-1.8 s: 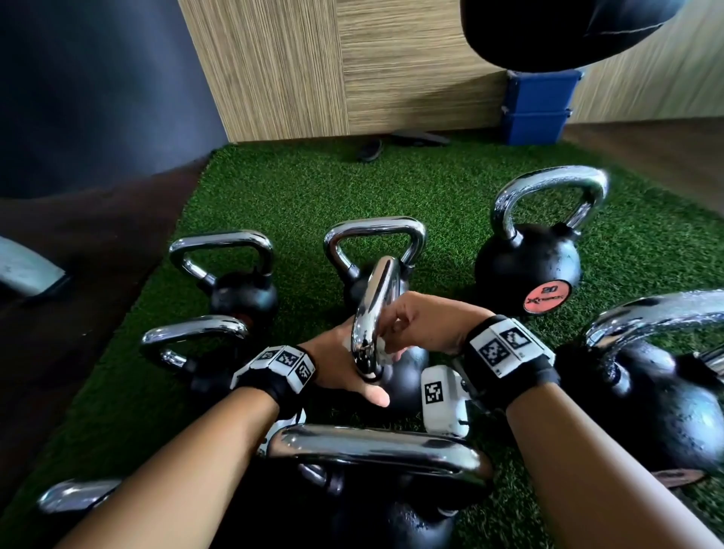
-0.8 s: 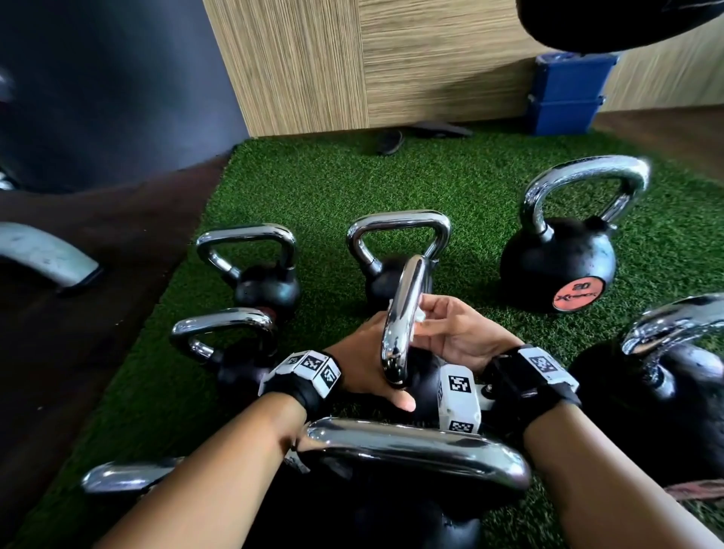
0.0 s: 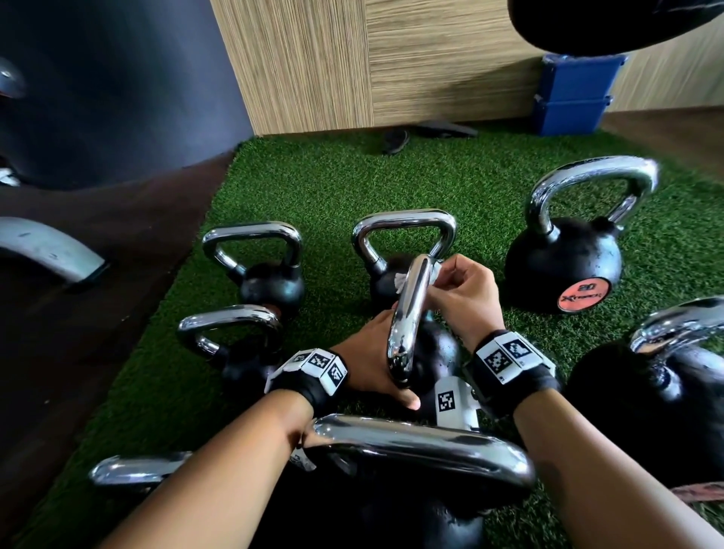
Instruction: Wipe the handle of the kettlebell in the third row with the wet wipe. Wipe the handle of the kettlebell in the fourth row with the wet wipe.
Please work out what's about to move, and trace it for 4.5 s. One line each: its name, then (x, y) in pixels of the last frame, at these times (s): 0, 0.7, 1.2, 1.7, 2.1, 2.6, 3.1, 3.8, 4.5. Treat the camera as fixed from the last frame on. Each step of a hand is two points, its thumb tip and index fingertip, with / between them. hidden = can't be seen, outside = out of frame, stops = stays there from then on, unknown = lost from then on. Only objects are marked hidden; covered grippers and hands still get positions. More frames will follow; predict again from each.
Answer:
white wet wipe: (433, 272) (434, 280) (452, 299) (472, 321) (492, 316) (458, 419) (462, 427) (421, 460) (518, 465)
left hand: (414, 408)/(416, 321) (409, 411)/(420, 325) (424, 370)/(401, 307) (367, 341)/(383, 297) (324, 333)/(367, 277) (320, 490)/(338, 412) outside/(388, 451) outside/(385, 453) outside/(386, 450)
right hand: (418, 295)/(433, 286) (412, 301)/(430, 296) (422, 280)/(407, 265) (483, 312)/(475, 299) (498, 319)/(480, 295) (470, 430)/(436, 412) (453, 439)/(436, 414) (425, 457)/(401, 456) (533, 461)/(505, 422)

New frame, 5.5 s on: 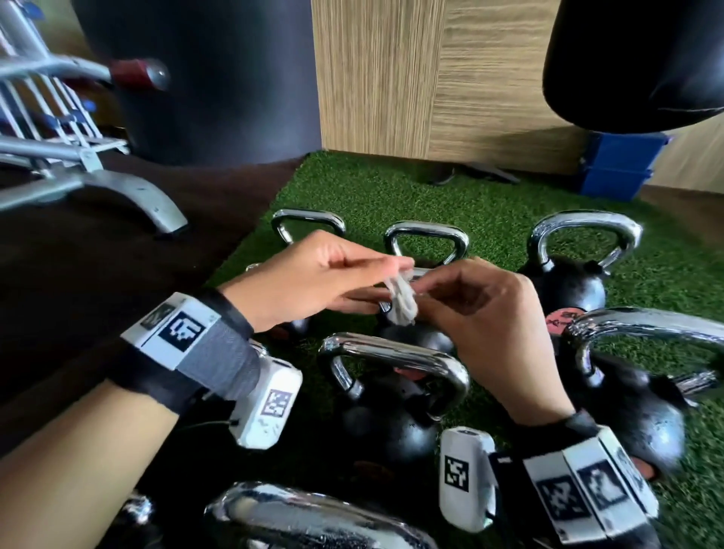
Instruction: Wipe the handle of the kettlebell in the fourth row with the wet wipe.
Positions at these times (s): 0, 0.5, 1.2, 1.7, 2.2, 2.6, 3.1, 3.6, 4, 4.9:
white wet wipe: (400, 299) (381, 351) (320, 368) (337, 390) (388, 335) (386, 339) (396, 303) (390, 370) (385, 420) (414, 312)
medium black kettlebell with chrome handle: (389, 402) (391, 400) (385, 401) (391, 396) (401, 390) (399, 385) (398, 387) (399, 386) (397, 395) (409, 391)
left hand: (392, 271)/(413, 270) (382, 351)/(388, 332) (312, 367)/(322, 346) (332, 388)/(339, 373) (386, 344)/(391, 331) (387, 351)/(393, 348) (392, 307)/(402, 304) (392, 368)/(391, 367) (386, 427)/(393, 413) (401, 318)/(405, 307)
right hand: (406, 302)/(415, 289) (441, 410)/(442, 371) (415, 414)/(423, 400) (415, 418)/(429, 408) (424, 450)/(403, 433) (405, 396)/(414, 367) (411, 399)/(412, 367) (414, 401)/(413, 368) (414, 402)/(413, 370) (411, 332)/(424, 296)

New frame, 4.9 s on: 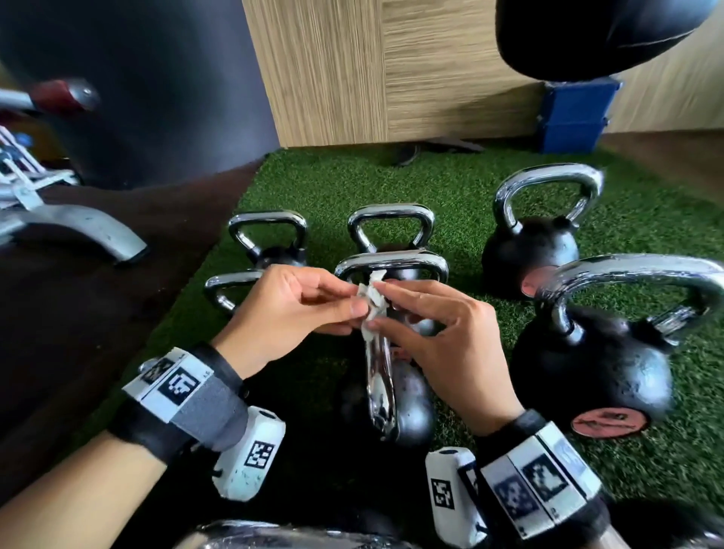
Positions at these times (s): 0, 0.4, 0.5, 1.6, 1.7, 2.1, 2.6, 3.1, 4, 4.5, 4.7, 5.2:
white wet wipe: (372, 301) (403, 320) (399, 330) (380, 335) (372, 364) (365, 429) (373, 421) (373, 420) (388, 340) (400, 313) (397, 320) hidden
medium black kettlebell with chrome handle: (385, 385) (385, 385) (388, 384) (382, 383) (381, 382) (370, 381) (374, 383) (373, 385) (376, 389) (376, 384) (375, 386) (351, 408)
left hand: (359, 309)/(363, 297) (338, 436)/(357, 327) (365, 483)/(387, 349) (377, 460)/(388, 387) (380, 456)/(391, 401) (330, 432)/(341, 383) (378, 452)/(371, 416) (378, 456)/(403, 393) (378, 451)/(392, 387) (382, 451)/(386, 381) (378, 449)/(379, 385) (385, 397)/(350, 383)
right hand: (371, 322)/(380, 282) (404, 322)/(406, 326) (398, 331)/(403, 343) (386, 339)/(386, 321) (375, 375)/(376, 357) (362, 443)/(381, 420) (374, 417)/(360, 407) (365, 407)/(352, 419) (364, 360)/(384, 339) (390, 315)/(402, 310) (388, 319)/(399, 321) (394, 317)/(365, 274)

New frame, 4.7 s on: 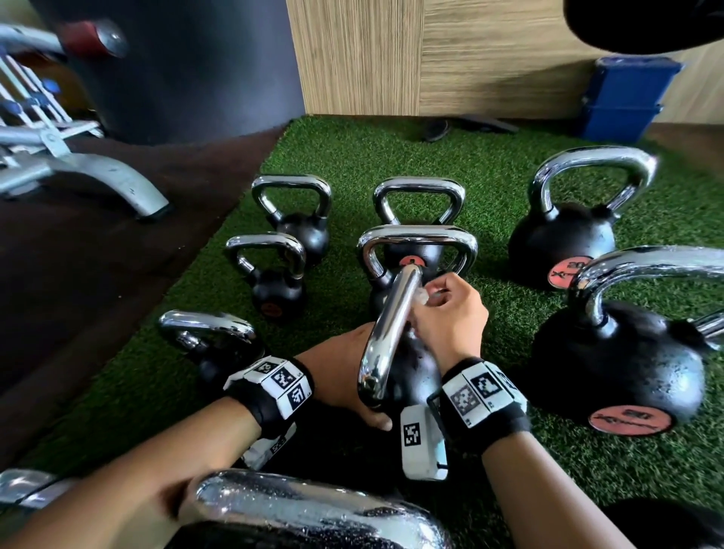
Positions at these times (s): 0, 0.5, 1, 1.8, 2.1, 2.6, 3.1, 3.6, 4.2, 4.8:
white wet wipe: (421, 295) hidden hidden (393, 444) (324, 534) (335, 548) outside outside (457, 545) outside
medium black kettlebell with chrome handle: (398, 358) (364, 395) (357, 422) hidden hidden hidden hidden hidden hidden hidden
large black kettlebell with chrome handle: (315, 518) (315, 518) (315, 518) (315, 518) outside outside outside outside outside outside
left hand: (391, 421)/(395, 359) (411, 368)/(370, 353) (344, 346)/(384, 306) (173, 476)/(206, 406) outside/(297, 481) (311, 491)/(305, 471) (308, 494)/(303, 472) (308, 502)/(303, 478) (177, 478)/(202, 462) outside/(223, 517)
right hand: (411, 294)/(423, 296) (419, 292)/(393, 244) (449, 316)/(438, 293) (349, 452)/(379, 386) outside/(313, 508) (310, 544)/(323, 525) outside outside outside outside

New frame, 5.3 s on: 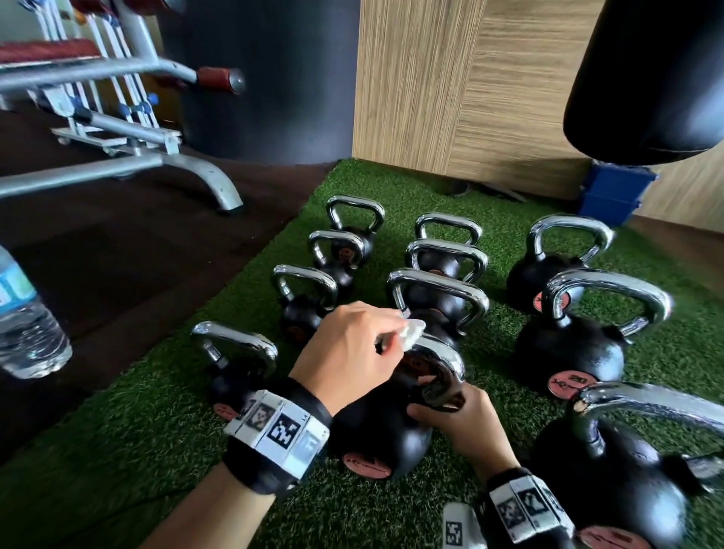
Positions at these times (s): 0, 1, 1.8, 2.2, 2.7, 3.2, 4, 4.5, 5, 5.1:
white wet wipe: (409, 333) (324, 362) (385, 330) (390, 322) (409, 298) (390, 348) (375, 400) (382, 330) (402, 317) (418, 308)
left hand: (404, 328)/(407, 331) (327, 373)/(327, 363) (388, 343)/(379, 359) (387, 327)/(375, 344) (392, 307)/(400, 296) (387, 362)/(390, 350) (379, 414)/(381, 397) (378, 330)/(374, 303) (379, 326)/(381, 295) (348, 357)/(373, 304)
right hand: (410, 418)/(427, 404) (410, 415)/(421, 393) (428, 402)/(410, 399) (408, 380)/(407, 360) (408, 381)/(407, 360) (410, 382)/(409, 359) (422, 375)/(415, 364) (389, 353)/(378, 299) (400, 326)/(402, 303) (414, 318)/(420, 296)

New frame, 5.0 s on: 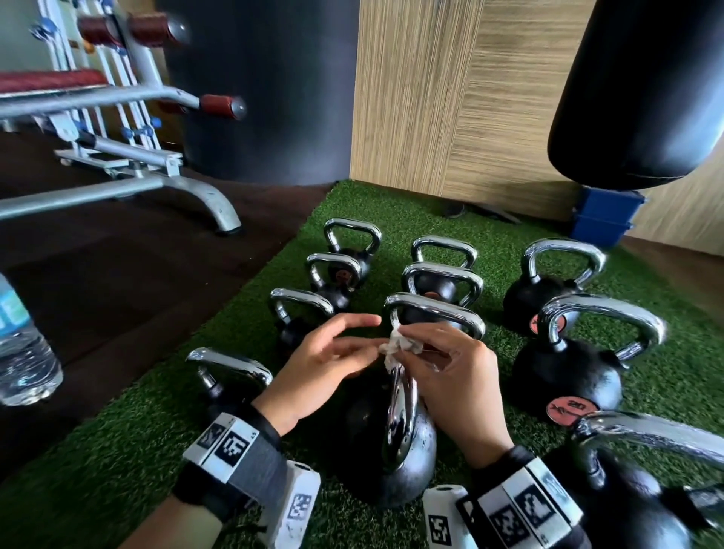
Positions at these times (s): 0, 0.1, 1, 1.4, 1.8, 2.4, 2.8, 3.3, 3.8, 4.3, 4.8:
white wet wipe: (398, 345) (414, 337) (417, 372) (425, 351) (421, 340) (402, 370) (396, 417) (388, 452) (390, 438) (397, 398) (412, 381)
left hand: (375, 354)/(377, 323) (344, 385)/(369, 331) (390, 472)/(389, 380) (392, 474)/(382, 380) (389, 472)/(385, 378) (389, 469)/(383, 377) (388, 468)/(390, 381) stops
right hand: (396, 355)/(398, 332) (410, 347)/(416, 325) (413, 377)/(424, 362) (427, 360)/(428, 340) (438, 365)/(421, 331) (415, 391)/(401, 363) (389, 433)/(397, 409) (379, 455)/(384, 442) (389, 427)/(373, 436) (390, 408)/(377, 397) (394, 394)/(391, 376)

